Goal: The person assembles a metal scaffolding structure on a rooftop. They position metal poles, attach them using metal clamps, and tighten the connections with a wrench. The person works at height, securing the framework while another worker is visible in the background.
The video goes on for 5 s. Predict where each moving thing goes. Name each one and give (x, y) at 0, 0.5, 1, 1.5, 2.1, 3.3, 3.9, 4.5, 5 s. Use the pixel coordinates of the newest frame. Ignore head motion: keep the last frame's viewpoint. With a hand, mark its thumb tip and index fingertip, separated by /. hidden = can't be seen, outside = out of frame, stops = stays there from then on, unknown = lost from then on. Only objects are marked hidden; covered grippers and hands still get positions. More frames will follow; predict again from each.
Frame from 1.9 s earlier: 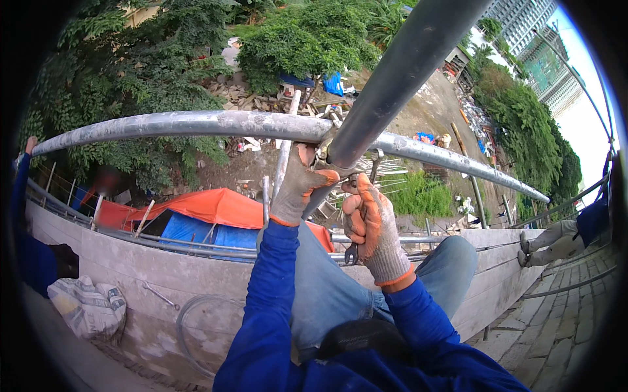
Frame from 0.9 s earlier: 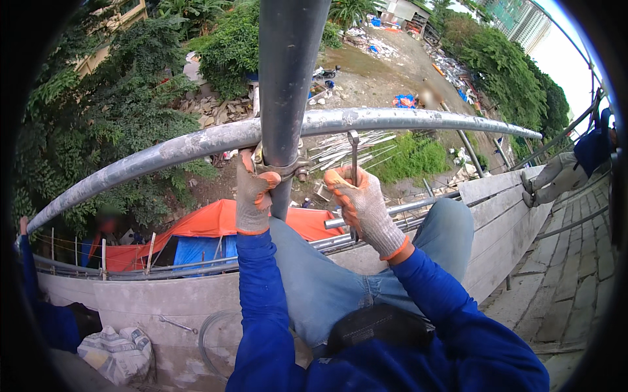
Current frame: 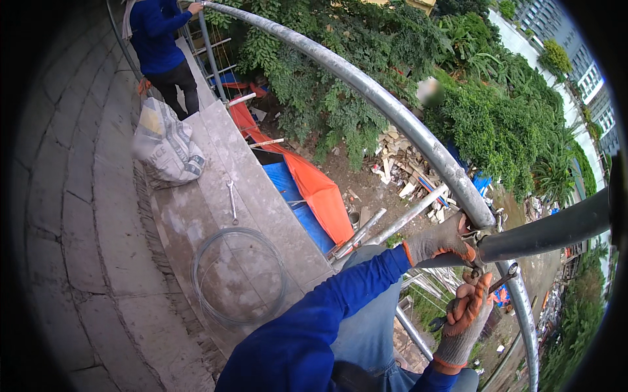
steel combination wrench: (475, 296) (464, 304) (456, 298) (476, 306) (478, 309) (435, 282) (507, 299) (513, 290) (422, 312)
left hand: (473, 262)/(486, 216) (471, 259)/(486, 221) (454, 251)/(468, 221) (451, 240)/(462, 213) (450, 228)/(460, 207) (462, 253)/(475, 226) (469, 255)/(485, 219) (471, 256)/(481, 225) (470, 256)/(486, 222)
right hand: (487, 283)/(470, 277) (482, 283)/(469, 271) (474, 282)/(457, 280) (474, 315)/(480, 301) (475, 316)/(478, 311) (446, 283)/(432, 276) (499, 301)/(503, 296) (493, 288)/(498, 283) (425, 309)/(425, 302)

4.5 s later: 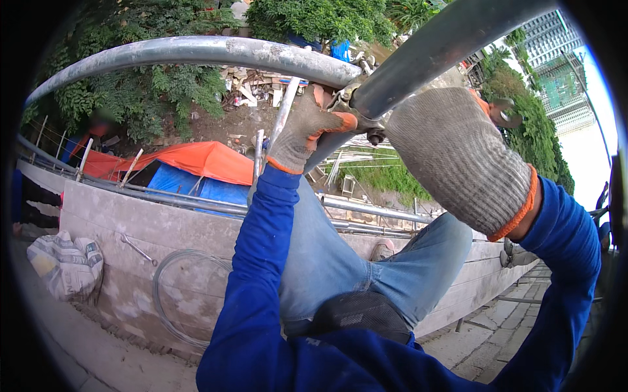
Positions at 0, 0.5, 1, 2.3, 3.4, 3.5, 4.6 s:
steel combination wrench: (432, 125) (351, 206) (432, 140) (406, 165) (354, 200) (369, 214) (351, 156)
left hand: (354, 121)/(344, 82) (352, 122)/(346, 76) (351, 120)/(343, 78) (356, 125)/(344, 77) (304, 115)/(309, 91) (303, 114)/(310, 92) (270, 126)/(300, 109)
right hand: (405, 137)/(408, 129) (351, 201)/(346, 194) (414, 148)/(423, 142) (399, 174)/(404, 169) (335, 202)/(339, 182) (343, 195)/(343, 176) (347, 155)/(343, 142)

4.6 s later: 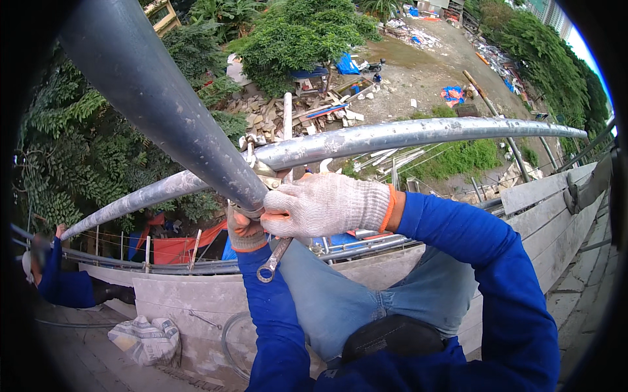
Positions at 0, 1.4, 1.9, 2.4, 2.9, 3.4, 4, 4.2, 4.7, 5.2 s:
steel combination wrench: (291, 227) (343, 223) (340, 197) (333, 251) (318, 181) (325, 203) (331, 224) (335, 208) (327, 196) (300, 158)
left hand: (235, 220)/(261, 189) (276, 207)/(269, 154) (274, 203)/(262, 150) (276, 202)/(269, 147) (272, 203)/(261, 147) (243, 192)/(254, 165) (255, 198)/(265, 158) (272, 189)/(278, 156) (275, 192)/(273, 148) (271, 196)/(267, 151)
right hand: (285, 230)/(279, 218) (334, 232)/(349, 220) (329, 208)/(347, 201) (322, 259)/(329, 252) (310, 212)/(312, 199) (315, 212)/(323, 204) (326, 235)/(343, 225) (323, 221)/(346, 210) (325, 213)/(336, 193) (300, 186)/(303, 173)

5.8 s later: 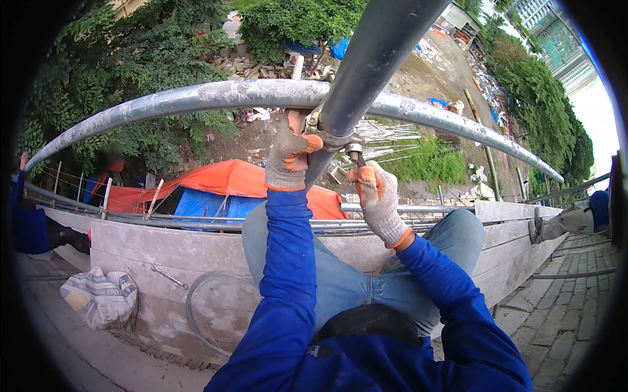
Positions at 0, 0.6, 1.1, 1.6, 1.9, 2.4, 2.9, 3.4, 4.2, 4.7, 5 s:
steel combination wrench: (365, 176) (409, 150) (407, 150) (346, 188) (364, 204) (408, 148) (398, 162) (376, 172) (388, 167) (373, 172) (348, 187)
left hand: (312, 140)/(312, 98) (320, 135)/(317, 99) (304, 133)/(310, 100) (288, 152)/(294, 114) (291, 148)/(298, 111) (325, 152)/(308, 115) (339, 170)/(314, 125) (323, 172)/(309, 132) (313, 152)/(305, 128) (312, 168)/(289, 133) (317, 177)/(294, 141)
right hand: (355, 179)/(356, 178) (394, 160)/(412, 159) (429, 164)/(438, 164) (342, 205)/(344, 203) (369, 216)/(373, 212) (430, 169)/(411, 146) (413, 173)/(427, 172) (396, 185)/(402, 185) (402, 186)/(413, 185) (393, 181)/(406, 187) (355, 196)/(354, 203)

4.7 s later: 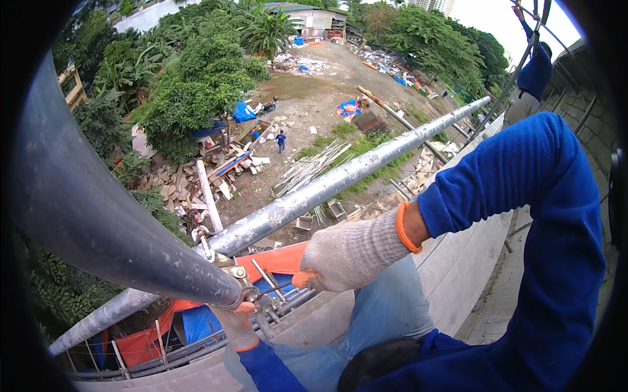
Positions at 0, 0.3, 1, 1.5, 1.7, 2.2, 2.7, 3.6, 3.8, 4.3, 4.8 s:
steel combination wrench: (287, 284) (284, 293) (299, 277) (297, 280) (290, 285) (345, 299) (309, 311) (197, 220) (221, 207) (225, 271) (223, 266)
left hand: (244, 301)/(213, 276) (252, 307)/(220, 280) (259, 295)/(220, 266) (264, 303)/(220, 270) (257, 304)/(228, 274) (216, 308)/(210, 269) (183, 333)/(180, 296) (256, 307)/(186, 275) (257, 307)/(188, 274) (225, 309)/(167, 282) (210, 277)/(195, 262)
right hand: (308, 282)/(326, 273) (293, 299)/(299, 300) (318, 286)/(333, 272) (314, 283)/(343, 270) (303, 288)/(318, 284) (345, 308)/(343, 306) (340, 300)/(328, 297) (233, 215)/(221, 232) (235, 207)/(224, 218) (233, 270)/(214, 278) (261, 259)/(221, 258)

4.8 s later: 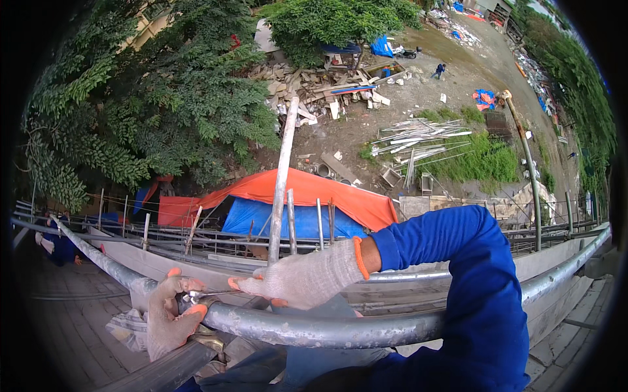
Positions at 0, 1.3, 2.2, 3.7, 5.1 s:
steel combination wrench: (231, 292) (181, 257) (151, 292) (259, 262) (192, 260)
left hand: (203, 319)/(197, 291) (193, 296)/(169, 281) (191, 288)/(170, 264) (222, 303)/(213, 279) (204, 298)/(199, 283)
right hand: (275, 302)/(233, 283) (111, 241)/(114, 246) (115, 238)/(82, 236) (247, 272)/(247, 278) (165, 259)/(165, 257)

